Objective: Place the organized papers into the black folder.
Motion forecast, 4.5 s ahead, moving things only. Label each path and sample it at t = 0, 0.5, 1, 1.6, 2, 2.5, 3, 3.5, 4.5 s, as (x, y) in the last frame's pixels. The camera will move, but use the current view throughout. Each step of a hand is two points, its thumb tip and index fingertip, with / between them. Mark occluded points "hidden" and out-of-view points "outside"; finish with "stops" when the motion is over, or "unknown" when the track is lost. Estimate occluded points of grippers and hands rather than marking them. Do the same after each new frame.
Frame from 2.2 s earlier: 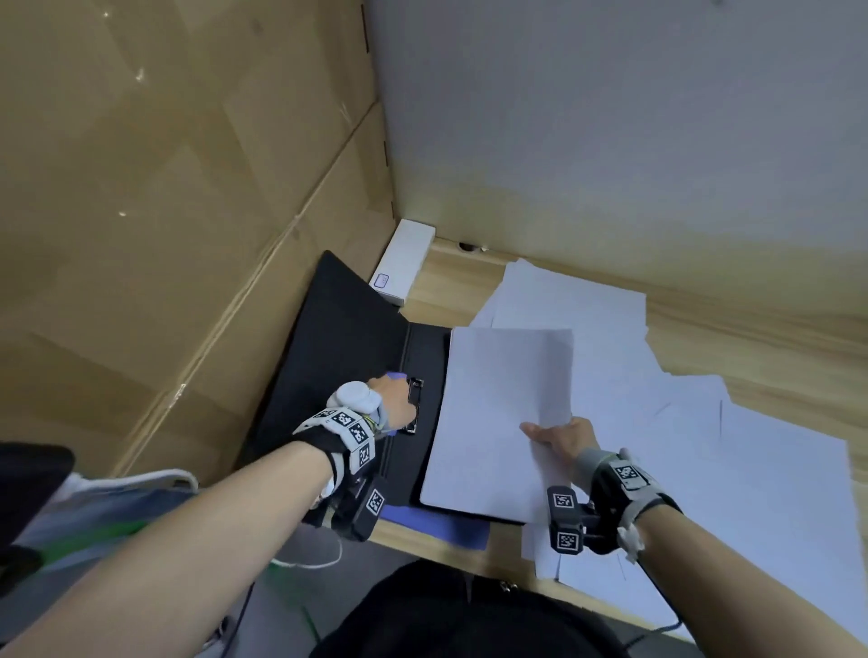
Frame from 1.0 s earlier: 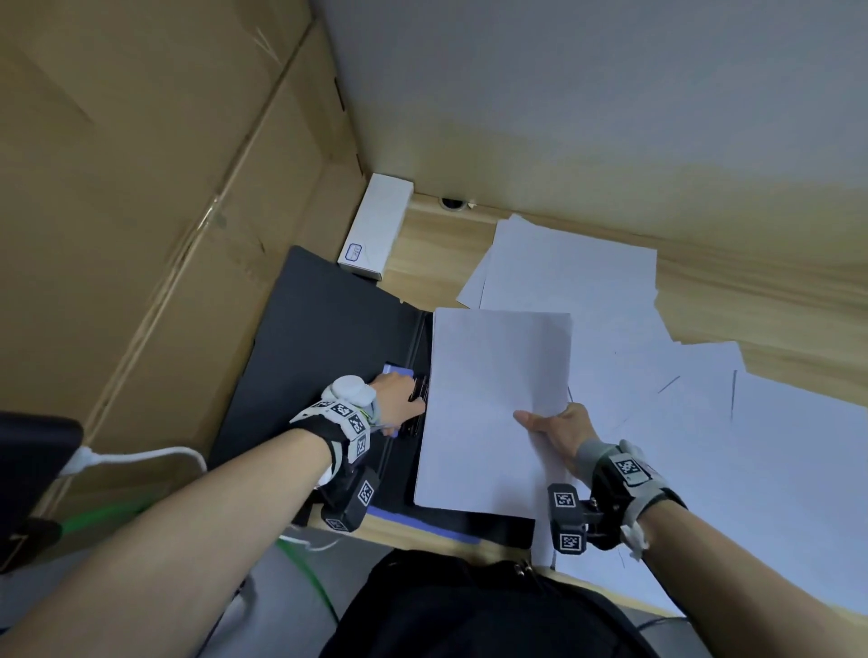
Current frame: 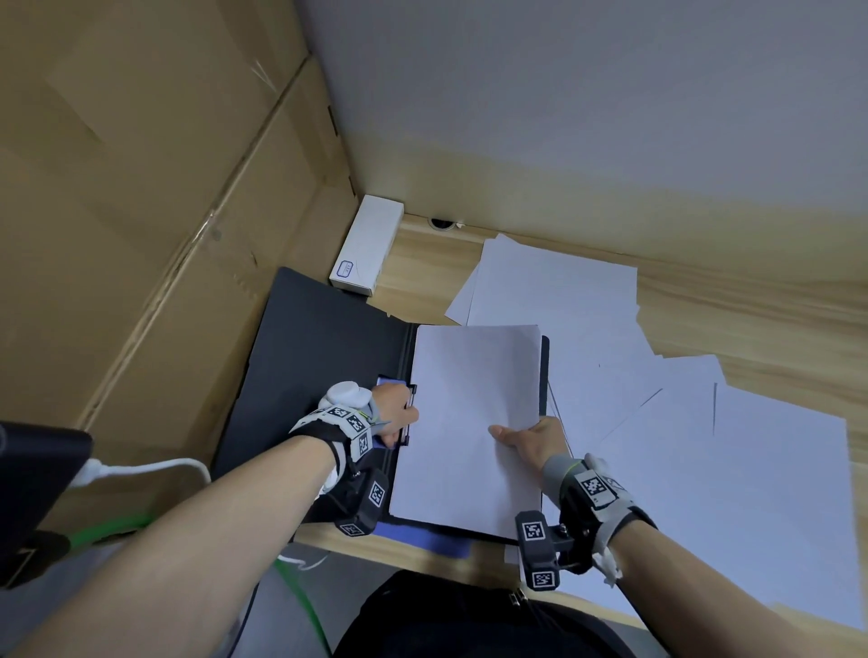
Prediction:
black clipboard folder: (377, 402) (398, 405) (426, 412) (382, 451) (381, 485) (502, 501) (497, 456) (529, 418) (537, 434)
left hand: (408, 413)/(394, 433) (410, 411)/(399, 419) (422, 410)/(408, 419) (314, 353)/(280, 295) (341, 301)/(350, 299) (425, 374)/(427, 381) (397, 403)/(372, 380) (446, 365)/(436, 329) (445, 382)/(410, 386)
right hand: (492, 430)/(513, 434) (490, 431)/(516, 436) (541, 433)/(547, 431) (510, 424)/(517, 408) (512, 423)/(520, 410) (581, 408)/(573, 418) (534, 441)/(547, 431) (550, 373)/(543, 341) (576, 386)/(569, 385)

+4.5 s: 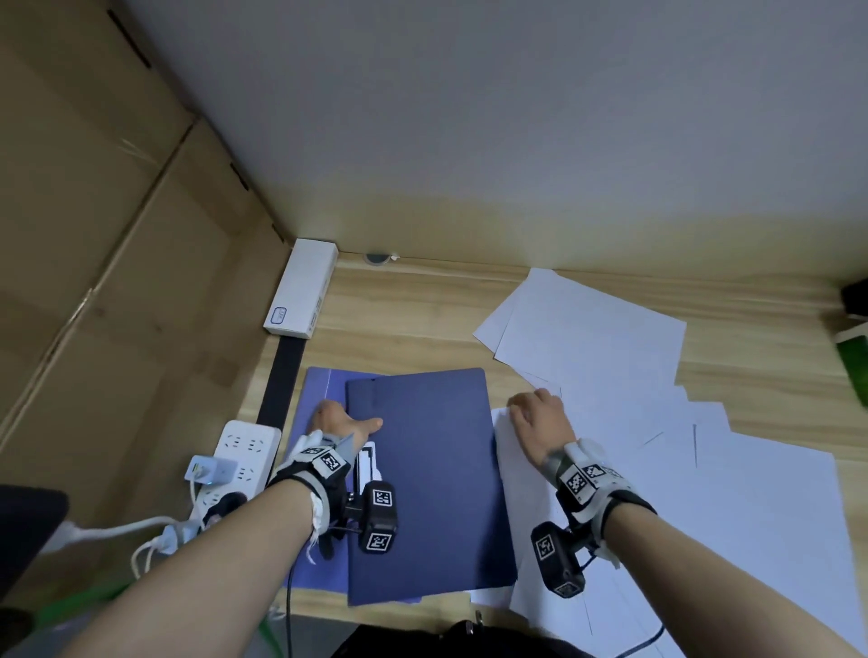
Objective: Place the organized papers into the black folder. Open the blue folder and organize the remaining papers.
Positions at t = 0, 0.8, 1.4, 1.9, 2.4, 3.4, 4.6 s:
black clipboard folder: (429, 483) (491, 370) (418, 342) (384, 341) (386, 307) stops
blue folder: (320, 482) (320, 482) (320, 482) (320, 482) (347, 556) (395, 456) (339, 421)
left hand: (386, 419)/(351, 427) (363, 409)/(361, 382) (350, 408)/(336, 393) (323, 412)/(310, 406) (322, 446)/(308, 429) (342, 381)/(347, 391) (242, 373)/(242, 286)
right hand: (516, 409)/(512, 408) (542, 379)/(541, 367) (456, 338)/(458, 335) (423, 355)/(441, 340) (441, 438)/(438, 443) (453, 433)/(461, 428) (418, 433)/(422, 413)

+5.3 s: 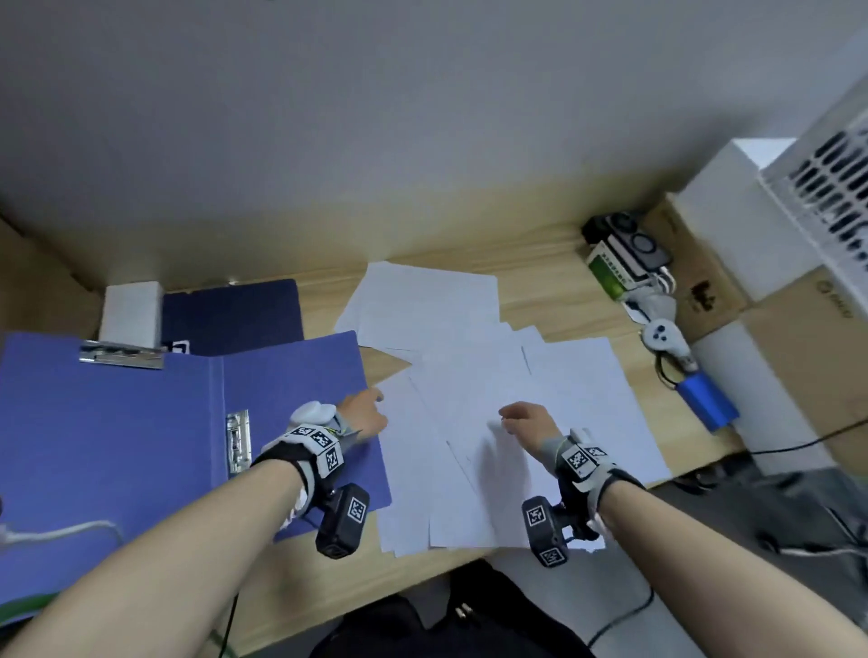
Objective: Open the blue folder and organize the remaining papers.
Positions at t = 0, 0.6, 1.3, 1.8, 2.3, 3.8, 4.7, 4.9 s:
batch of white sheets: (586, 407) (588, 398) (583, 409) (547, 413) (532, 319) (503, 290) (475, 329) (470, 319)
fanned pile of white sheets: (454, 454) (485, 448) (484, 462) stops
left hand: (381, 418)/(377, 396) (444, 414)/(440, 417) (466, 411)/(450, 407) (512, 398)/(488, 400) (525, 325)/(513, 309) (454, 285)/(450, 280) (442, 353)/(432, 345) (442, 355)/(430, 352)
right hand: (506, 428)/(500, 419) (536, 412)/(542, 404) (609, 396)/(626, 386) (576, 399)/(579, 391) (551, 326)/(555, 309) (515, 270)/(519, 254) (492, 341)/(494, 321) (486, 345)/(489, 330)

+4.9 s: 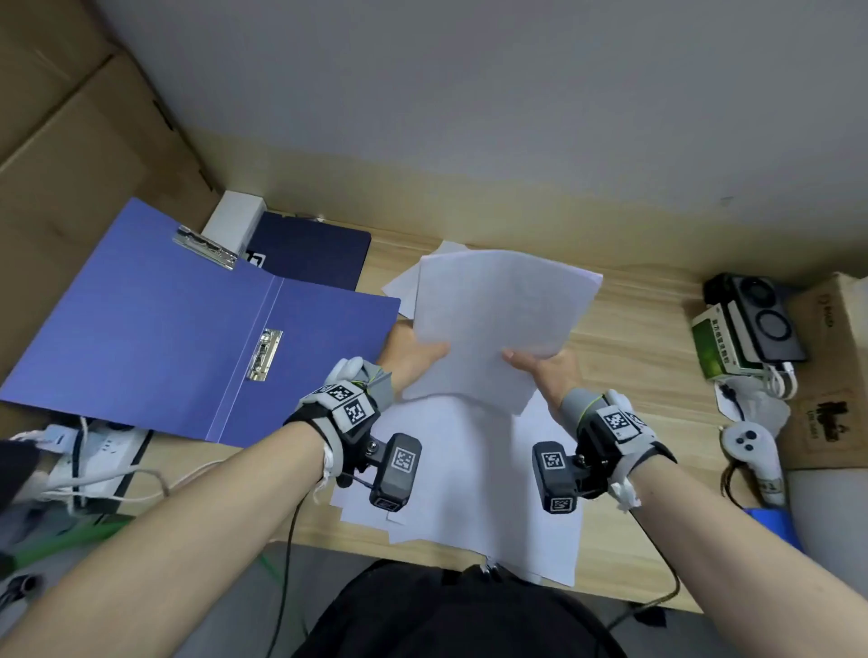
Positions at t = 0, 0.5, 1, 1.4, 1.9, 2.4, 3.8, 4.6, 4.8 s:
batch of white sheets: (488, 326) (437, 335) (380, 346) (386, 306) (393, 302) (382, 306) (355, 340) (515, 330) (527, 335)
few loose white sheets: (414, 278) (414, 278) (414, 278) (414, 278) (490, 283) (489, 287) (452, 304) hidden hidden
fanned pile of white sheets: (468, 475) (468, 475) (468, 478) (479, 461) (467, 469) stops
left hand: (449, 351)/(442, 344) (389, 359)/(393, 362) (343, 373)/(347, 376) (347, 336)/(352, 340) (349, 322)/(355, 327) (342, 327)/(344, 331) (307, 369)/(309, 374) (451, 355)/(445, 352) (470, 344)/(461, 345)
right hand: (503, 360)/(513, 346) (483, 384)/(494, 376) (494, 463)/(503, 433) (532, 405)/(545, 404) (527, 300)/(537, 284) (530, 299)/(537, 293) (493, 334)/(509, 327) (572, 346)/(583, 348) (570, 359)/(583, 354)

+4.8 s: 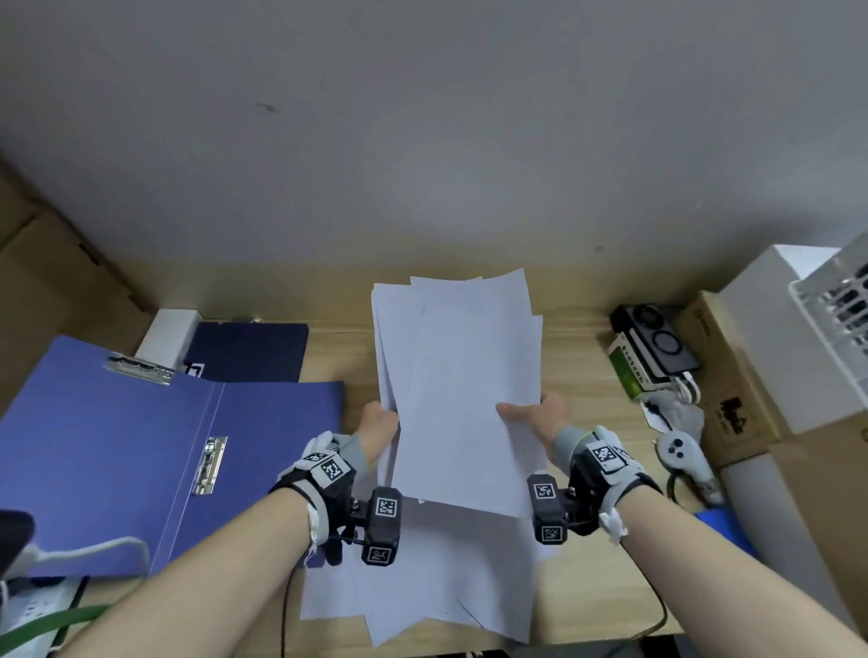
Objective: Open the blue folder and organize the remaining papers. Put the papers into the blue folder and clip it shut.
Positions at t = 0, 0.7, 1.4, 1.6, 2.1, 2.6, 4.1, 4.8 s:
batch of white sheets: (458, 393) (448, 410) (450, 389) (446, 383) (436, 342) (432, 368) (293, 469) (289, 470)
left hand: (410, 412)/(404, 414) (414, 399)/(407, 390) (424, 377)/(419, 365) (417, 372)/(410, 362) (405, 339)/(395, 323) (409, 377)/(400, 369) (201, 487)/(205, 446) (197, 480)/(207, 430)
right hand: (499, 408)/(510, 400) (490, 399)/(496, 388) (473, 387)/(483, 367) (476, 377)/(482, 361) (458, 341)/(465, 327) (457, 381)/(464, 368) (309, 478)/(324, 476) (308, 475)/(324, 482)

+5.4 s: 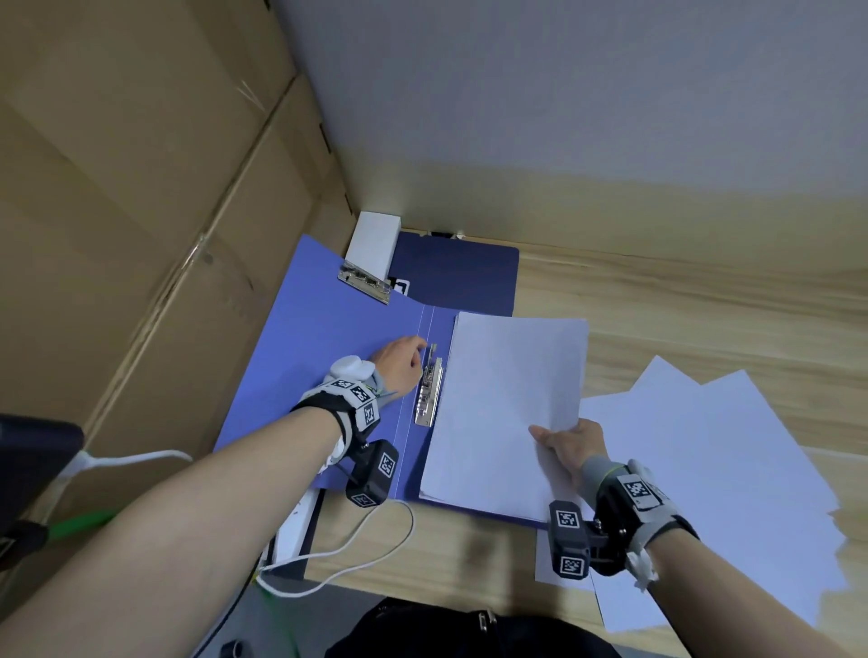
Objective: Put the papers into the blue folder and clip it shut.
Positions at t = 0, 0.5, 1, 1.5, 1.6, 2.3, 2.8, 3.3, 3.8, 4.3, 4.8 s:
batch of white sheets: (507, 414) (489, 414) (491, 416) (494, 407) stops
fanned pile of white sheets: (698, 488) (698, 488) (698, 488) (698, 488) (698, 488) (698, 488) (694, 501) (710, 510) (697, 505) (695, 512) (706, 469)
left hand: (413, 353)/(422, 345) (421, 356)/(432, 352) (433, 381)/(430, 390) (423, 420)/(418, 403) (423, 419)/(417, 400) (485, 385)/(481, 359) (618, 457)/(607, 422) (604, 444)/(592, 420) (610, 462)/(585, 417) (623, 464)/(618, 458) (591, 432)/(592, 440)
right hand: (531, 431)/(543, 430) (515, 426)/(533, 429) (561, 420)/(570, 427) (560, 420)/(570, 424) (561, 418)/(571, 424) (638, 434)/(635, 435) (706, 502)/(730, 481) (793, 474)/(785, 463) (724, 447)/(710, 390) (733, 443)/(725, 425) (813, 447)/(815, 445)

